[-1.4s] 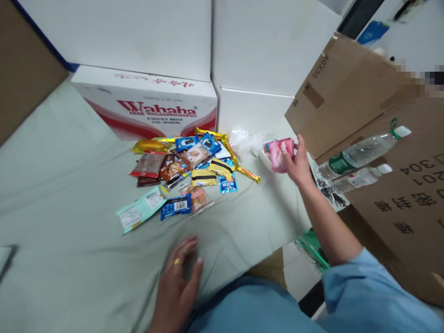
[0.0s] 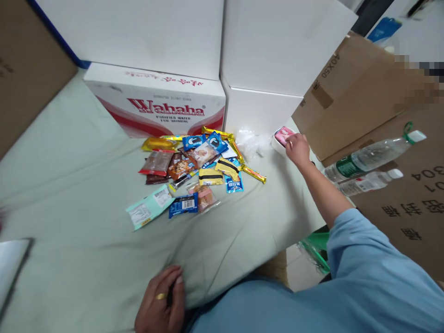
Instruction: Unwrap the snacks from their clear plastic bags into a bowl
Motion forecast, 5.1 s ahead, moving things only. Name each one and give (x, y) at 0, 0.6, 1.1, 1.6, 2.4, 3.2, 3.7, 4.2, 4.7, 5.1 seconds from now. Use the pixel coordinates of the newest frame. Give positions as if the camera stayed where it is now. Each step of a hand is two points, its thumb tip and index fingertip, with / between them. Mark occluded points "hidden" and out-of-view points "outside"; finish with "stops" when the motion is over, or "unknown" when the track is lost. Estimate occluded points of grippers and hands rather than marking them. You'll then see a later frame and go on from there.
clear plastic wrap sheet: hidden (253, 154) (246, 189) (244, 193) (225, 225) (223, 228) (222, 234) (223, 231) (228, 227) (228, 228)
small clear plastic wad: hidden (262, 149) (274, 196) (262, 201) (272, 150) (275, 162) stops
left hand: (181, 281)/(183, 271) (182, 276)/(186, 270) (208, 249)/(213, 246) (243, 215)/(245, 205) (215, 239)/(219, 236) (222, 239)/(219, 245) (207, 238)/(205, 242) (216, 238)/(213, 239) (204, 233)/(204, 235) (205, 227)/(202, 229)
right hand: (287, 142)/(284, 142) (270, 154)/(273, 155) (300, 180)/(299, 179) (265, 207)/(264, 194) (253, 158)/(257, 147) (243, 221)/(241, 226) (237, 227)/(239, 225) (238, 230)/(237, 218) (255, 227)/(257, 230) (267, 211)/(262, 213)

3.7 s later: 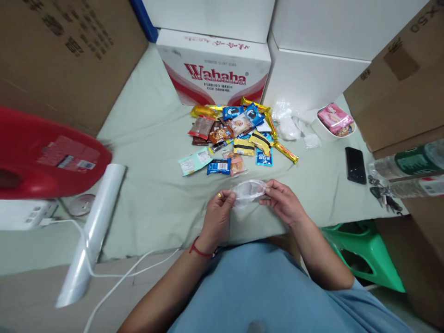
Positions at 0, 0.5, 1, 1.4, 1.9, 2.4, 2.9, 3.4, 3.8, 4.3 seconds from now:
clear plastic wrap sheet: (248, 193) (250, 191) (254, 189) (254, 192) (256, 192) (255, 200) (250, 190) (251, 190) (251, 192) (250, 186)
left hand: (236, 193)/(233, 198) (243, 194)/(240, 197) (233, 189)/(233, 193) (234, 185)/(231, 188) (248, 185)/(248, 181) (218, 181)/(215, 185) (216, 190)/(206, 181) (204, 192)/(196, 185) (232, 199)/(226, 194) (232, 187)/(231, 188)
right hand: (263, 191)/(265, 191) (263, 193)/(264, 185) (280, 195)/(281, 199) (293, 187)/(288, 187) (271, 193)/(272, 196) (293, 190)/(294, 189) (249, 203)/(245, 202) (229, 198)/(229, 200) (231, 195)/(234, 198) (244, 188)/(246, 192)

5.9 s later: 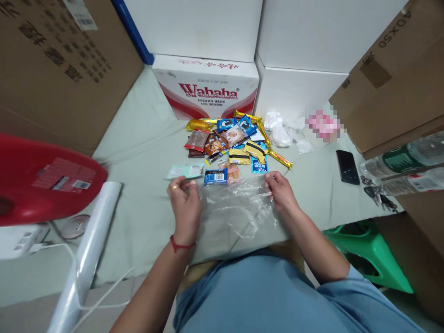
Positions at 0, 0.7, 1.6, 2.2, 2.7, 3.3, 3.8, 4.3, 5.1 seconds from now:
clear plastic wrap sheet: (237, 205) (249, 207) (255, 202) (255, 215) (262, 210) (261, 213) stops
brown snack packet: (215, 143) (215, 143) (215, 143) (215, 143) (215, 143) (216, 148) (268, 162) (265, 164) (258, 157)
right hand: (264, 173)/(268, 178) (268, 170)/(273, 172) (229, 236)/(220, 224) (272, 228)/(265, 211) (280, 169)/(276, 170) (225, 152)/(215, 143) (268, 164)/(265, 165) (269, 168)/(265, 169) unknown

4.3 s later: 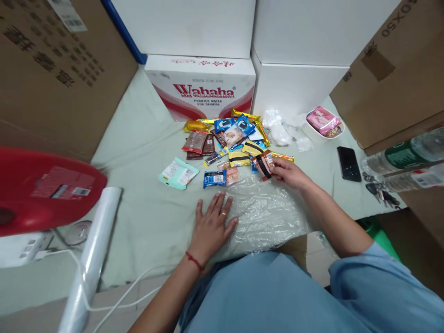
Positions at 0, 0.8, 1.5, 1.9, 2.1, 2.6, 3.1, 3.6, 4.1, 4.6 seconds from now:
clear plastic wrap sheet: (266, 215) (266, 215) (266, 215) (266, 215) (266, 215) (266, 215) (266, 215) (261, 208) (257, 199) (250, 198)
brown snack packet: (264, 165) (258, 157) (252, 151) (251, 204) (252, 205) (255, 203) stops
yellow snack packet with dark stripe: (239, 159) (245, 158) (250, 157) hidden hidden hidden hidden hidden hidden hidden
left hand: (234, 218)/(233, 198) (234, 218)/(233, 199) (235, 219)/(234, 198) (234, 218)/(231, 196) (234, 218)/(229, 195) (230, 218)/(228, 195) (215, 222)/(225, 206) (238, 229)/(235, 218) (224, 206)/(224, 210) (222, 206)/(224, 201)

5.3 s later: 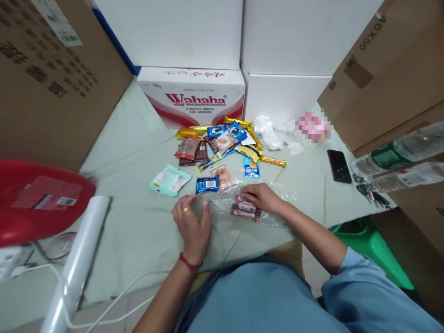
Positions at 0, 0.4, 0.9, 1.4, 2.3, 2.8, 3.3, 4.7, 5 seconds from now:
clear plastic wrap sheet: (248, 203) (255, 208) (258, 210) (258, 210) (260, 215) (260, 213) (261, 211) (263, 213) (261, 215)
brown snack packet: (246, 209) (248, 211) (249, 210) (248, 211) (251, 222) (251, 219) (252, 222) (254, 218) (255, 219)
yellow snack packet with dark stripe: hidden hidden hidden hidden (261, 212) (256, 210) (250, 208) hidden hidden
left hand: (207, 203)/(202, 199) (231, 214)/(232, 207) (228, 202)/(227, 200) (228, 202)/(229, 201) (222, 195)/(219, 202) (223, 205)/(220, 190) (239, 217)/(244, 218) (250, 218)/(257, 211) (251, 219)/(257, 211)
right hand: (242, 196)/(240, 199) (251, 194)/(248, 199) (257, 204)/(262, 209) (245, 197)/(245, 192) (247, 210)/(241, 213) (245, 209)/(239, 216) (252, 216)/(256, 215) (273, 193)/(274, 194) (268, 193)/(269, 195)

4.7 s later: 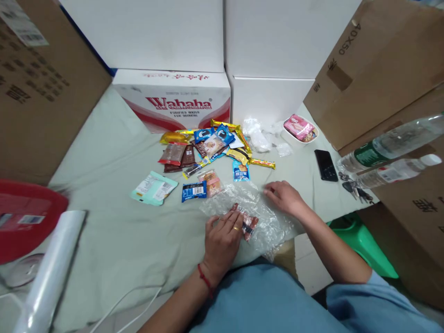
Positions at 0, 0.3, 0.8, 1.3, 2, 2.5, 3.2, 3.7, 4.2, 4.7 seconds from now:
clear plastic wrap sheet: (254, 217) (252, 219) (231, 213) (228, 214) (252, 221) (251, 221) (242, 212) (244, 213) (232, 211) (243, 205)
brown snack packet: (245, 223) (246, 224) (236, 215) (235, 217) (242, 219) (242, 219) (239, 215) (242, 217) hidden hidden
left hand: (240, 224)/(246, 216) (241, 224)/(247, 216) (235, 229)/(239, 233) (217, 217)/(207, 214) (243, 234)/(253, 221) (238, 235)/(251, 226) (236, 222)/(242, 215) (244, 228)/(253, 221) (219, 258)/(236, 249) (210, 241)/(218, 236)
right hand: (263, 197)/(264, 197) (259, 197)/(259, 198) (234, 232)/(226, 223) (243, 231)/(223, 226) (268, 249)/(257, 241) (265, 216)/(267, 218) (245, 205)/(249, 208) (247, 206)/(247, 207) (218, 230)/(224, 222) (251, 213)/(246, 206)

